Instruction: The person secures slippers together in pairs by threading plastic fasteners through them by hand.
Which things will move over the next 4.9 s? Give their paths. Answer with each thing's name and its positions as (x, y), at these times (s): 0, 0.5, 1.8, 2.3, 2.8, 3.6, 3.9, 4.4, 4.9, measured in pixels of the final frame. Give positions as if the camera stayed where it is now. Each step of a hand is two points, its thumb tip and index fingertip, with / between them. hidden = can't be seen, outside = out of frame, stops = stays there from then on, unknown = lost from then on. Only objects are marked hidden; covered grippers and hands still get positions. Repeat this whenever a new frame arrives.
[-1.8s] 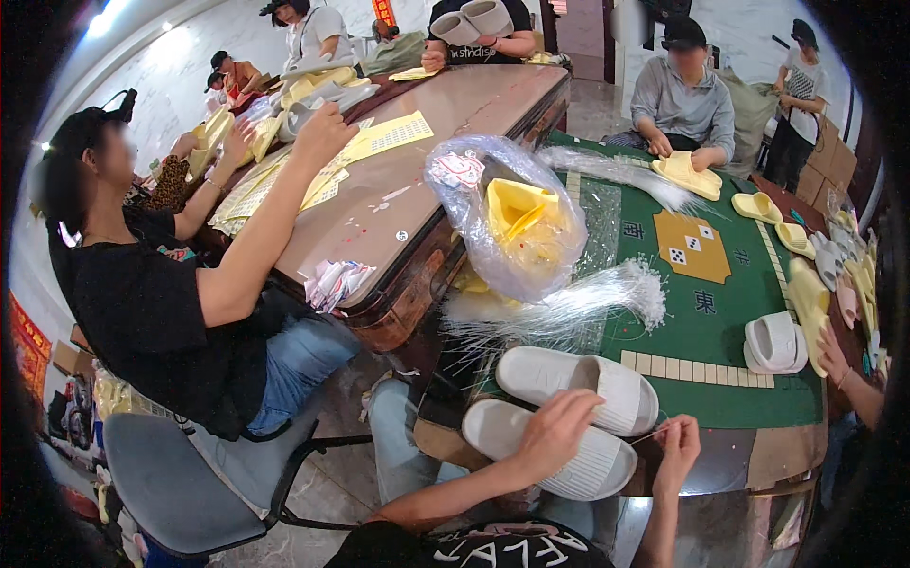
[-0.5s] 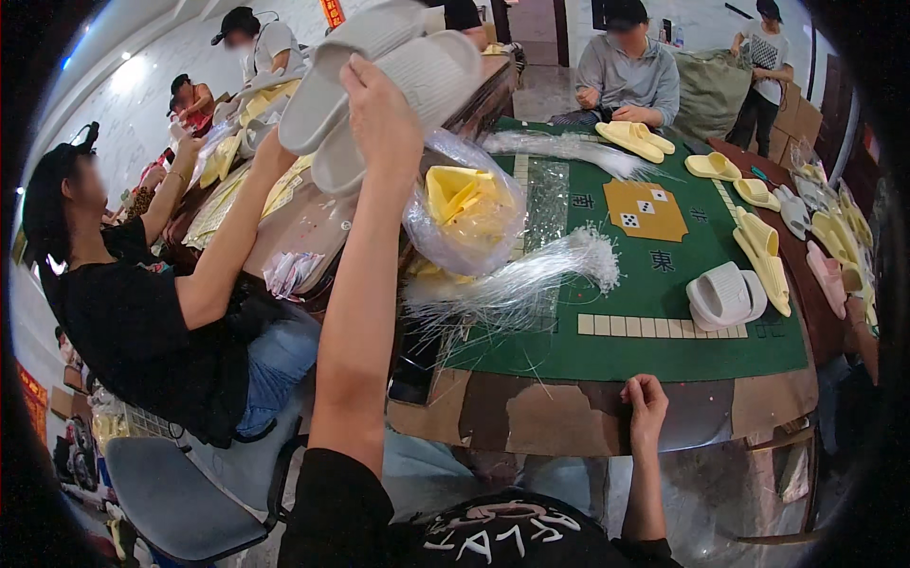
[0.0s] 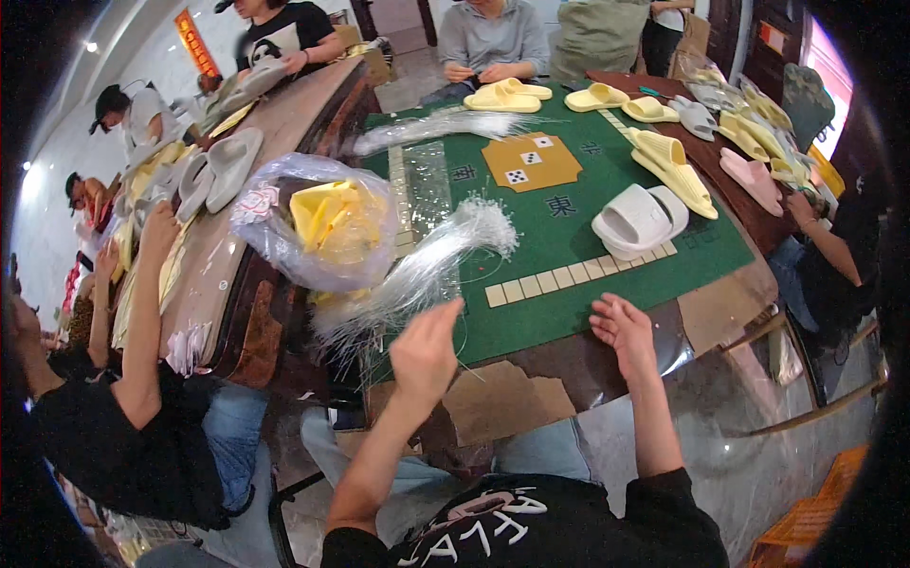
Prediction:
white slipper: (651, 217) (658, 215) (575, 346) (584, 306) (498, 335) (477, 333) (471, 331) stops
white slipper: (627, 226) (629, 221) (525, 397) (446, 417) (453, 410) (470, 401) (466, 403) (464, 392) (468, 392)
left hand: (442, 324)/(455, 301) (491, 376)/(506, 361) (553, 440)/(545, 417) (514, 404)/(495, 382) (508, 399)/(490, 358) (516, 390)/(475, 343) (509, 388)/(464, 345) (500, 360)/(490, 343) (503, 361)/(491, 343)
right hand: (619, 301)/(606, 296) (626, 236)/(610, 240) (608, 296)/(599, 295) (656, 279)/(644, 275) (576, 316)/(572, 300) (557, 308)/(551, 296) (546, 310)/(540, 297) (530, 240)/(541, 245) (640, 216)/(634, 211)

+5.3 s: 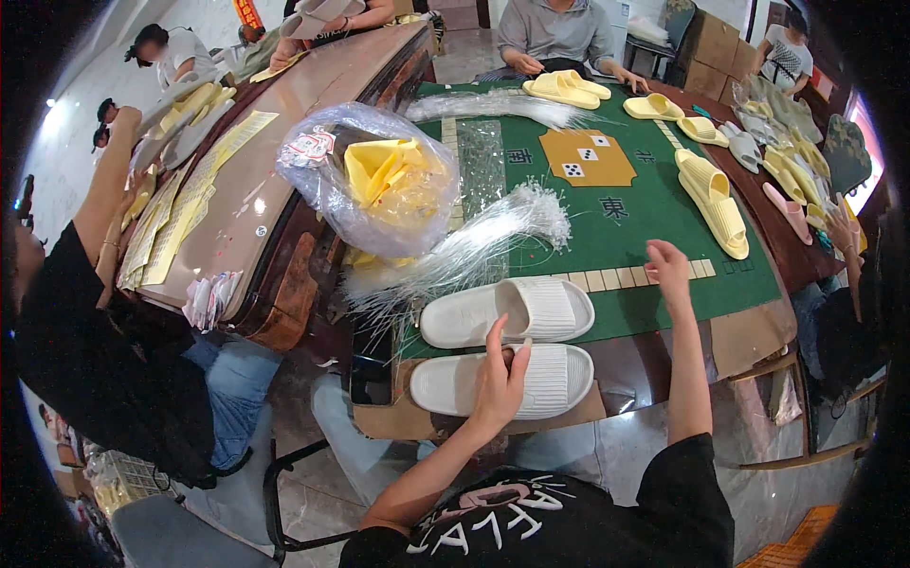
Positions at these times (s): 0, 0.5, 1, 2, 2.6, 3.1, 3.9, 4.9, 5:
clear plastic fastener: (643, 253) (613, 223) (665, 259) (715, 271) (546, 356) (545, 328) (561, 314) (571, 300) (569, 299)
left hand: (525, 349)/(503, 319) (528, 348)/(520, 326) (526, 348)/(519, 324) (528, 350)/(515, 324) (546, 383)/(541, 352) (458, 379)/(469, 363) (528, 321)/(533, 318) stops
right hand: (651, 245)/(649, 240) (628, 227)/(634, 228) (687, 243)/(685, 241) (738, 256)/(728, 255) (550, 363)/(546, 359) (562, 325)/(558, 328) (571, 307)/(575, 326) (583, 301)/(572, 299) (582, 303)/(572, 299)

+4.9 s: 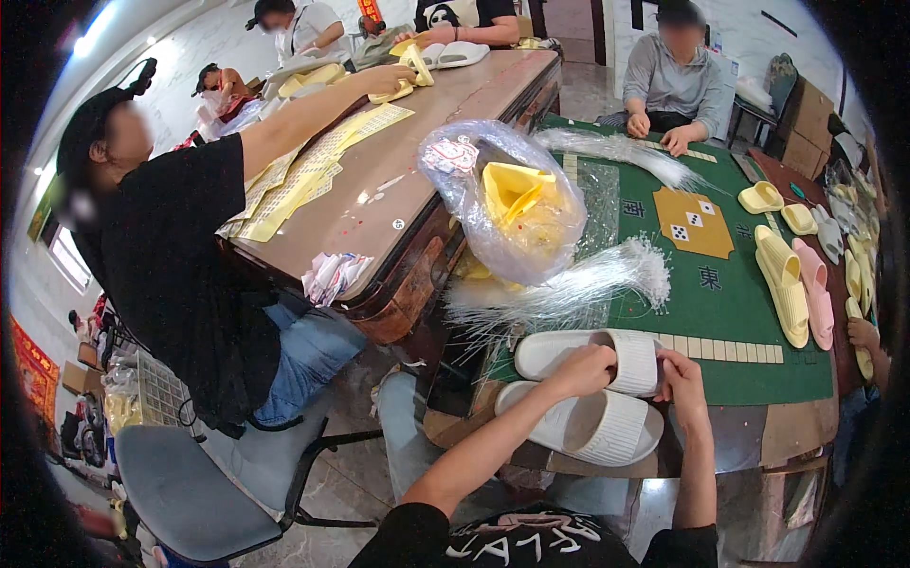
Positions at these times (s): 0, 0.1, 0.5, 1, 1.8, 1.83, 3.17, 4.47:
clear plastic fastener: (654, 358) (652, 357) (651, 367) (669, 357) (629, 393) (628, 396) (656, 417) (652, 408)
left hand: (610, 370)/(615, 367) (609, 372)/(615, 369) (610, 371)/(615, 369) (610, 367)/(612, 366) (543, 374)/(547, 378) (543, 376)/(548, 382) (652, 413)/(653, 412) (646, 403)/(639, 409)
right hand: (664, 361)/(654, 357) (663, 363)/(654, 357) (656, 365)/(649, 365) (682, 354)/(676, 360) (727, 396)/(713, 404) (711, 401)/(700, 411) (653, 424)/(657, 425) (656, 413)/(655, 405)

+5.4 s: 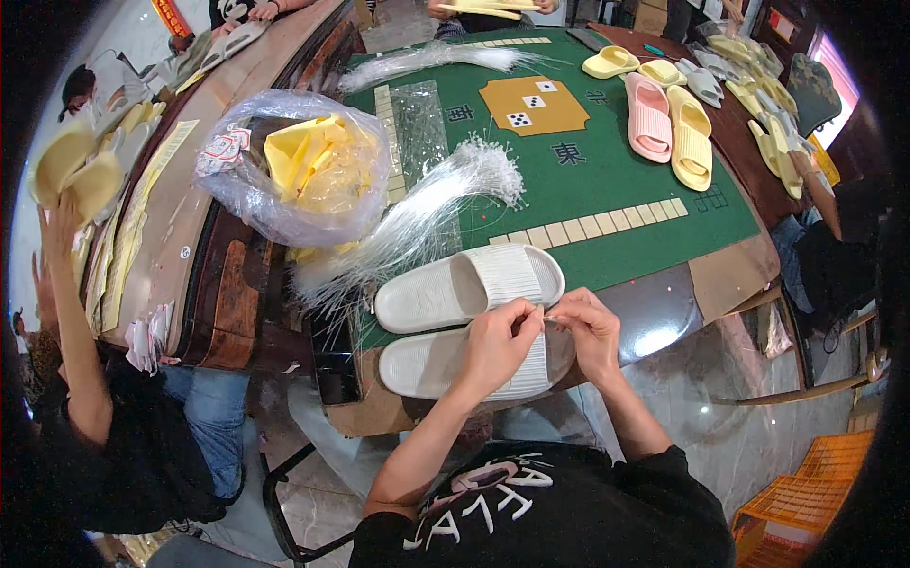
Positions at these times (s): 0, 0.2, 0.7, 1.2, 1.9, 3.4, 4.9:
white slipper: (469, 287) (469, 287) (469, 287) (469, 287) (469, 287) (469, 287) (108, 136)
white slipper: (473, 362) (473, 362) (473, 362) (473, 362) (473, 362) (473, 362) (174, 96)
left hand: (537, 315)/(534, 323) (537, 315)/(533, 324) (539, 318)/(534, 327) (539, 318)/(533, 327) (541, 310)/(536, 298) (548, 313)/(537, 314) (141, 89)/(102, 74)
right hand: (560, 317)/(551, 313) (559, 317)/(550, 314) (564, 315)/(550, 313) (561, 319)/(549, 316) (560, 317)/(557, 310) (549, 315)/(554, 315) (591, 286)/(588, 283)

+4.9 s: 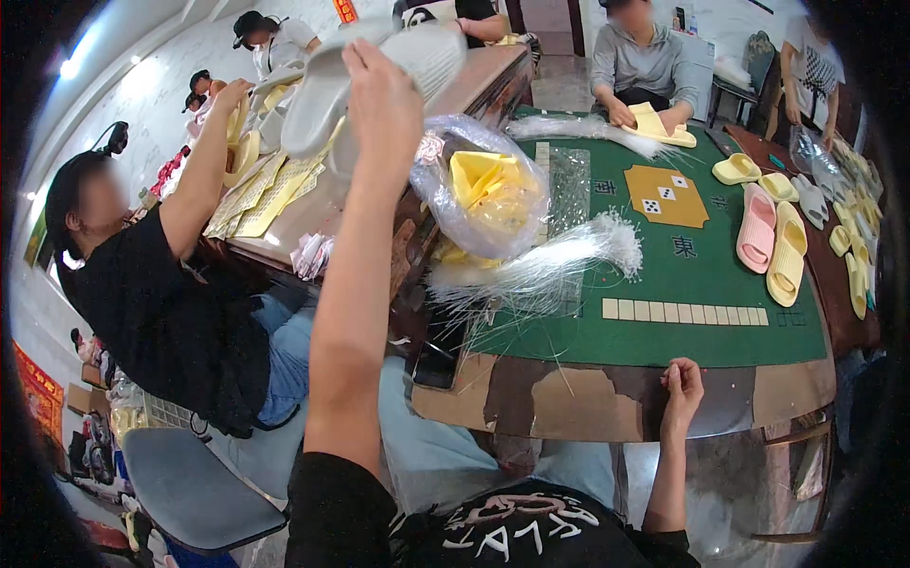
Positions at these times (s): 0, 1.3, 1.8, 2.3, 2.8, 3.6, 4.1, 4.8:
white slipper: (330, 88) (241, 114) stops
white slipper: (402, 88) (252, 143) stops
yellow slipper: (788, 243) (792, 247) (785, 256) (631, 263) (581, 343) (590, 372) (580, 386) (578, 388)
yellow slipper: (785, 271) (789, 276) (781, 289) (676, 307) (648, 348) (659, 332) (592, 333) (587, 329)
left hand: (396, 72)/(364, 41) (595, 378)/(599, 372) (597, 377)/(601, 372) (600, 400)/(618, 381) (616, 397)/(623, 375) (593, 437)/(585, 420) (594, 396)/(585, 349) (600, 372)/(597, 344)
right hand: (674, 366)/(672, 363) (789, 290)/(781, 297) (778, 313)/(776, 305) (720, 348)/(713, 317) (706, 344)/(695, 331) (715, 321)/(708, 315) (659, 345)/(654, 333) (671, 262)/(663, 275)

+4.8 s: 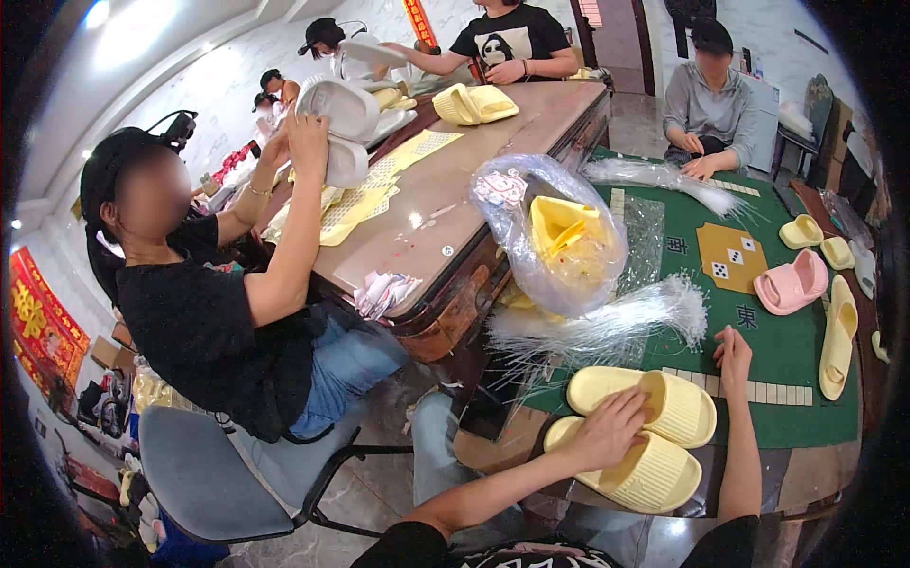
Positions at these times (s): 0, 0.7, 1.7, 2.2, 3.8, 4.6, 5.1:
right hand: (728, 328)/(718, 340) (706, 346)/(709, 339) (713, 350)/(721, 348) (721, 338)/(726, 345) (755, 324)/(750, 327) (760, 341)/(756, 333) (797, 337)/(796, 327)

